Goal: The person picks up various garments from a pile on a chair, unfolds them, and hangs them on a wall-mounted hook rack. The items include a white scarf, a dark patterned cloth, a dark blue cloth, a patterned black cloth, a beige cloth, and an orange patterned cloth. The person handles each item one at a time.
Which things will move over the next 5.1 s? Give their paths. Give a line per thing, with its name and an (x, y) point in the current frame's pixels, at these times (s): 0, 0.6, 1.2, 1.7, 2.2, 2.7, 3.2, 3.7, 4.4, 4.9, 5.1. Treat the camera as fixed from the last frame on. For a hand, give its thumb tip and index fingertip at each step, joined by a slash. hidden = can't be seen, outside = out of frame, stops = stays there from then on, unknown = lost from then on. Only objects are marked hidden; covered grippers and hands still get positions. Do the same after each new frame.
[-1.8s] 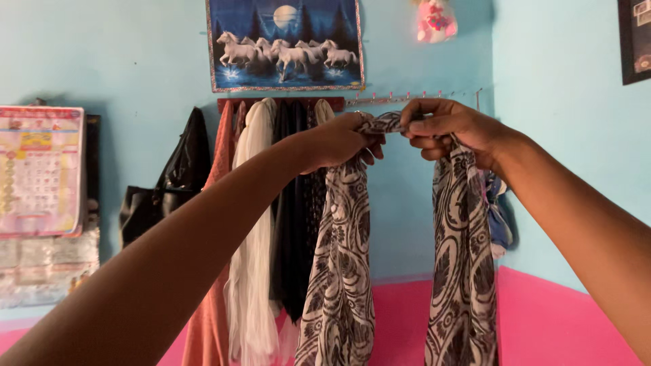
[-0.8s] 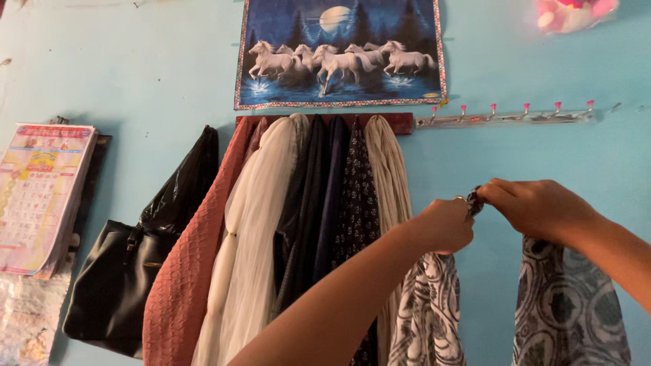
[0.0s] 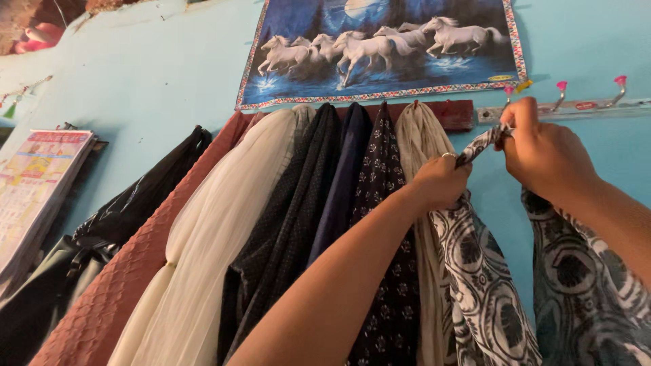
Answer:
black-and-white swirl-patterned scarf: (483, 274) (459, 227) (442, 231) (449, 244) (457, 279) (455, 293) outside (533, 358) outside stops
left hand: (470, 165)/(458, 174) (409, 102)/(398, 94) (404, 111)/(405, 109) (406, 112)/(406, 114) (404, 148)/(415, 125) (438, 195)/(427, 156) (463, 299)/(425, 228) outside unknown
right hand: (510, 139)/(511, 121) (440, 102)/(430, 88) (426, 117)/(419, 100) (428, 109)/(418, 105) (434, 136)/(438, 121) (449, 188)/(466, 149) (496, 299)/(513, 271) outside unknown

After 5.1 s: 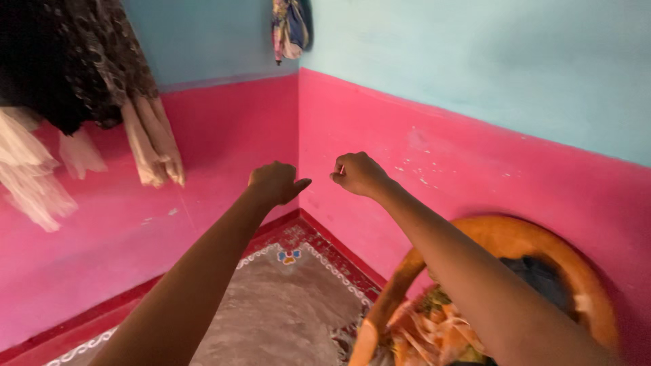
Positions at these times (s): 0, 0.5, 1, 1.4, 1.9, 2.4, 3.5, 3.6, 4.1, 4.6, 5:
orange floral scarf: (427, 333) (427, 333) (427, 333) (432, 324) (428, 328) (433, 332) (422, 249) (423, 233) (412, 170) (290, 142) (331, 197)
left hand: (309, 182)/(286, 184) (419, 235)/(381, 241) (474, 320)/(448, 316) (521, 323)/(501, 313) (494, 353)/(476, 343) (520, 340)/(489, 307) outside/(587, 150) outside/(628, 211) outside unknown
right hand: (333, 177)/(340, 175) (484, 204)/(485, 200) (546, 309)/(543, 297) (547, 335)/(544, 329) outside/(512, 349) (514, 317)/(514, 317) (604, 215)/(586, 226) (649, 161)/(631, 184) outside (511, 309)/(499, 307) (502, 176)/(497, 188)

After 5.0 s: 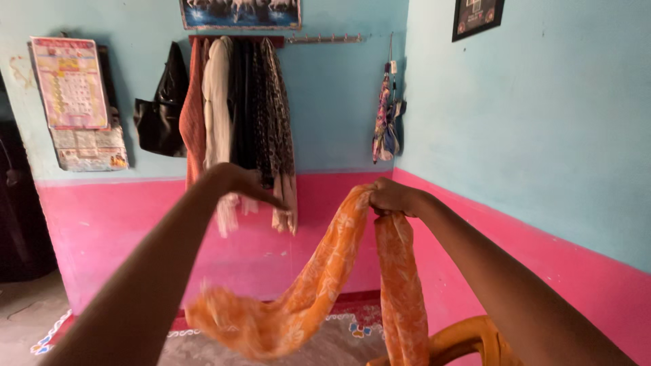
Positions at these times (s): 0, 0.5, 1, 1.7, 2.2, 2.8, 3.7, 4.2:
orange floral scarf: (346, 234) (341, 270) (332, 255) (266, 192) (278, 159) (298, 134) (294, 105) (279, 90)
left hand: (277, 208)/(259, 189) (349, 189)/(341, 182) (345, 167)/(349, 155) (302, 121)/(299, 133) (291, 110)/(292, 115) (283, 102)/(280, 103) (279, 68)/(279, 60) (271, 38)/(269, 33)
right hand: (368, 203)/(367, 209) (346, 176)/(348, 180) (327, 158)/(330, 163) (308, 119)/(311, 115) (303, 108)/(302, 113) (294, 99)/(288, 101) (287, 65)/(282, 60) (275, 44)/(273, 40)

